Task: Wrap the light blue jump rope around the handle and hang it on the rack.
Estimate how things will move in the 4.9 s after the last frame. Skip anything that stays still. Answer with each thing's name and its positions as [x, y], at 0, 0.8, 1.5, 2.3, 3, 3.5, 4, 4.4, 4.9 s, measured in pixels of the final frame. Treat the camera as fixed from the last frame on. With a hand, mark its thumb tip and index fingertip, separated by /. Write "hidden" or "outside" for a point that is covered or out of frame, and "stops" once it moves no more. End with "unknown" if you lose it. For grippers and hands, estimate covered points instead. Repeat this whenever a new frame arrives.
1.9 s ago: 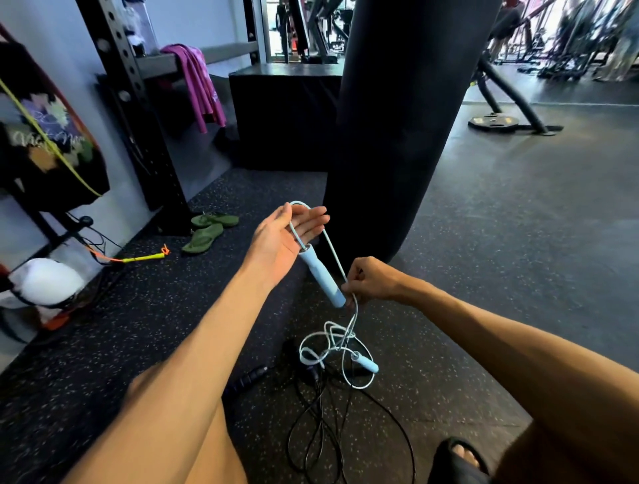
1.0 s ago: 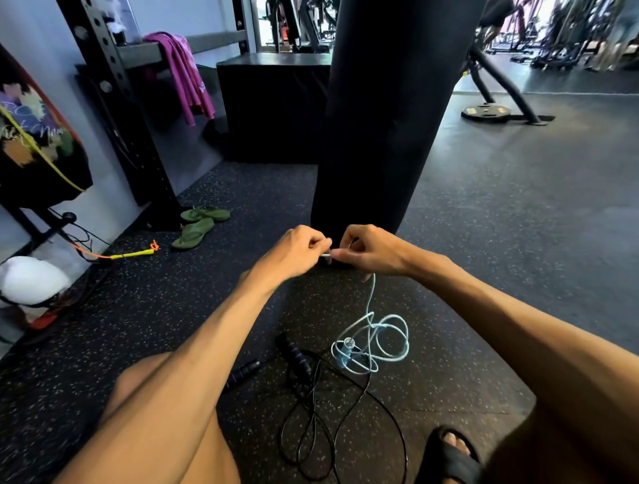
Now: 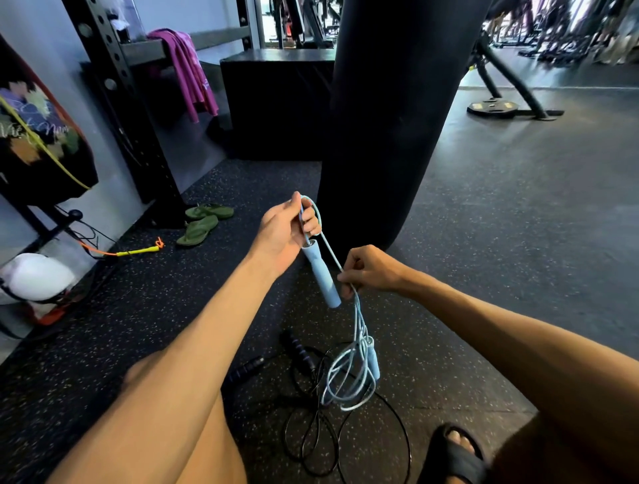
light blue jump rope: [324, 279] [356, 322] [325, 306] [328, 285] [292, 299] [300, 282] [307, 273] [360, 285] [339, 270]
left hand: [301, 196]/[310, 208] [328, 246]/[322, 264] [281, 225]/[271, 231] [231, 236]/[227, 242] [312, 218]/[286, 227] [263, 196]/[257, 210] [281, 194]/[293, 201] [320, 229]/[321, 238] [344, 239]/[318, 249]
right hand: [343, 275]/[349, 277] [345, 264]/[343, 252] [364, 257]/[365, 257] [449, 262]/[449, 272] [348, 275]/[338, 264] [313, 278]/[310, 282] [328, 263]/[328, 267] [331, 236]/[333, 244] [351, 229]/[359, 252]

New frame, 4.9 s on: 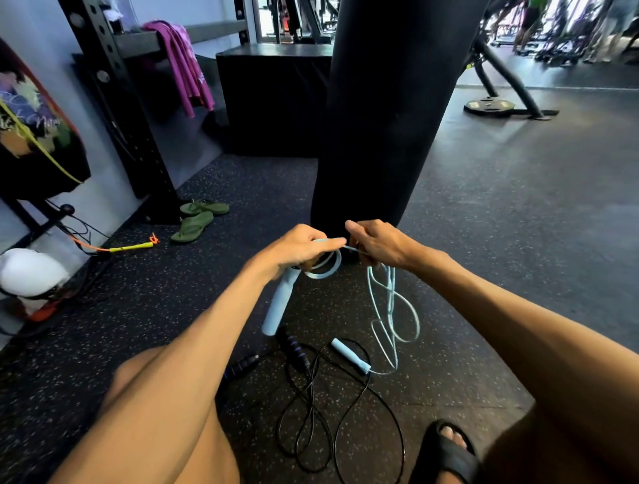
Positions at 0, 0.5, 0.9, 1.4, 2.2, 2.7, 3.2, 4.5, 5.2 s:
light blue jump rope: [334, 267] [336, 272] [338, 246] [327, 247] [294, 307] [341, 287] [333, 283] [348, 281] [373, 292]
left hand: [340, 236]/[314, 246] [251, 221]/[244, 229] [229, 226]/[233, 233] [264, 221]/[250, 234] [322, 221]/[306, 240] [272, 223]/[266, 232] [335, 247]/[328, 265] [330, 236]/[334, 251] [314, 225]/[326, 229]
right hand: [347, 227]/[355, 250] [391, 272]/[395, 278] [434, 248]/[431, 250] [395, 238]/[399, 247] [330, 268]/[329, 261] [370, 241]/[369, 250] [351, 227]/[352, 236] [341, 247]/[344, 246] [366, 215]/[373, 221]

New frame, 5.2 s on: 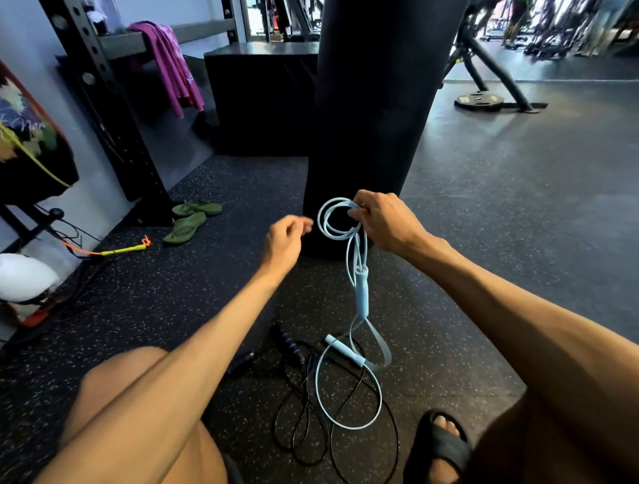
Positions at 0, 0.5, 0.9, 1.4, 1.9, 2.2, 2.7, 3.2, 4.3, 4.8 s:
light blue jump rope: [360, 284] [326, 286] [348, 302] [285, 266] [344, 283] [315, 244] [363, 273] [337, 311] [338, 288] [328, 292]
left hand: [301, 221]/[314, 224] [323, 211]/[315, 223] [298, 214]/[293, 230] [297, 220]/[289, 237] [314, 221]/[301, 229] [295, 219]/[313, 231] [300, 219]/[309, 182] [340, 260]/[338, 255] [290, 197]/[301, 205] [299, 203]/[309, 212]
right hand: [351, 209]/[358, 215] [331, 225]/[337, 229] [340, 267]/[347, 277] [353, 246]/[353, 238] [314, 249]/[321, 260] [330, 224]/[332, 236] [342, 220]/[343, 229] [348, 244]/[348, 255] [324, 219]/[324, 224] [333, 218]/[327, 223]

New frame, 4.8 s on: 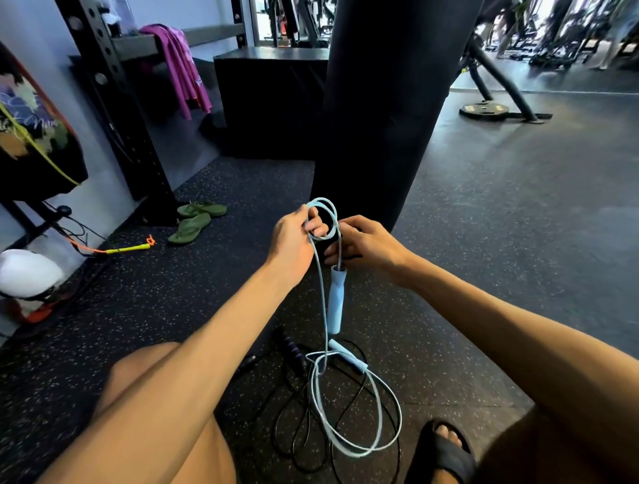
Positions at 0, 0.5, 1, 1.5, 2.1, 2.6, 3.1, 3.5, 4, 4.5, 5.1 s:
light blue jump rope: [335, 297] [385, 297] [350, 320] [367, 258] [335, 279] [310, 264] [299, 281] [313, 290] [331, 263] [296, 280] [308, 290]
left hand: [309, 208]/[319, 216] [357, 238]/[359, 252] [381, 253]/[377, 260] [346, 217]/[342, 206] [342, 206]/[345, 222] [282, 194]/[295, 199] [323, 210]/[327, 225] [341, 219]/[338, 242] [284, 183]/[294, 191] [314, 205]/[316, 222] [336, 208]/[318, 232]
right hand: [342, 223]/[336, 228] [355, 219]/[361, 238] [368, 232]/[366, 233] [365, 221]/[367, 216] [355, 212]/[366, 213] [345, 282]/[351, 291] [341, 229]/[338, 240] [349, 211]/[364, 217] [348, 260]/[358, 278] [339, 249]/[340, 256] [347, 222]/[365, 238]

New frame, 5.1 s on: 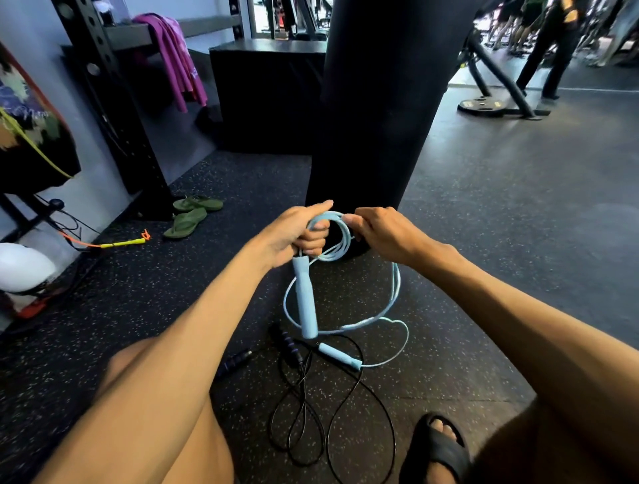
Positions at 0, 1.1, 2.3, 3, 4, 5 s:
light blue jump rope: [305, 284] [253, 248] [293, 257] [292, 277] [310, 248] [308, 284]
left hand: [333, 202]/[315, 226] [190, 195]/[203, 201] [271, 178]/[288, 191] [318, 212]/[316, 233] [268, 171]/[279, 180] [330, 224]/[327, 242]
right hand: [344, 217]/[362, 233] [439, 274]/[439, 282] [332, 287]/[339, 296] [339, 221]/[340, 234] [349, 262]/[354, 275] [354, 214]/[354, 224]

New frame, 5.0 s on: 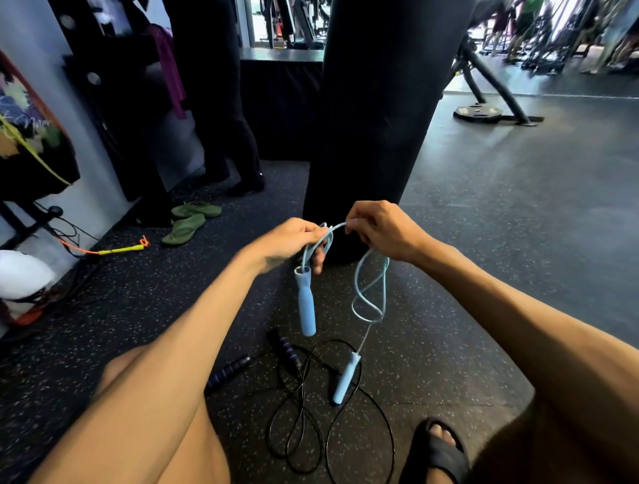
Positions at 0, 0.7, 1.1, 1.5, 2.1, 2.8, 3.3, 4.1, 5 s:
light blue jump rope: [306, 289] [300, 266] [295, 255] [277, 267] [280, 279] [301, 278] [302, 267] [319, 282] [283, 261]
left hand: [327, 230]/[324, 247] [274, 183]/[276, 203] [244, 180]/[251, 197] [290, 197]/[285, 220] [303, 219]/[287, 231] [319, 200]/[302, 224] [282, 189]/[291, 202] [342, 239]/[322, 257] [290, 188]/[272, 208]
right hand: [351, 220]/[351, 230] [374, 278]/[372, 280] [379, 297]/[377, 297] [377, 230]/[366, 221] [404, 214]/[393, 200] [332, 262]/[328, 250] [328, 281]/[333, 283] [342, 243]/[343, 243] [332, 260]/[325, 270]

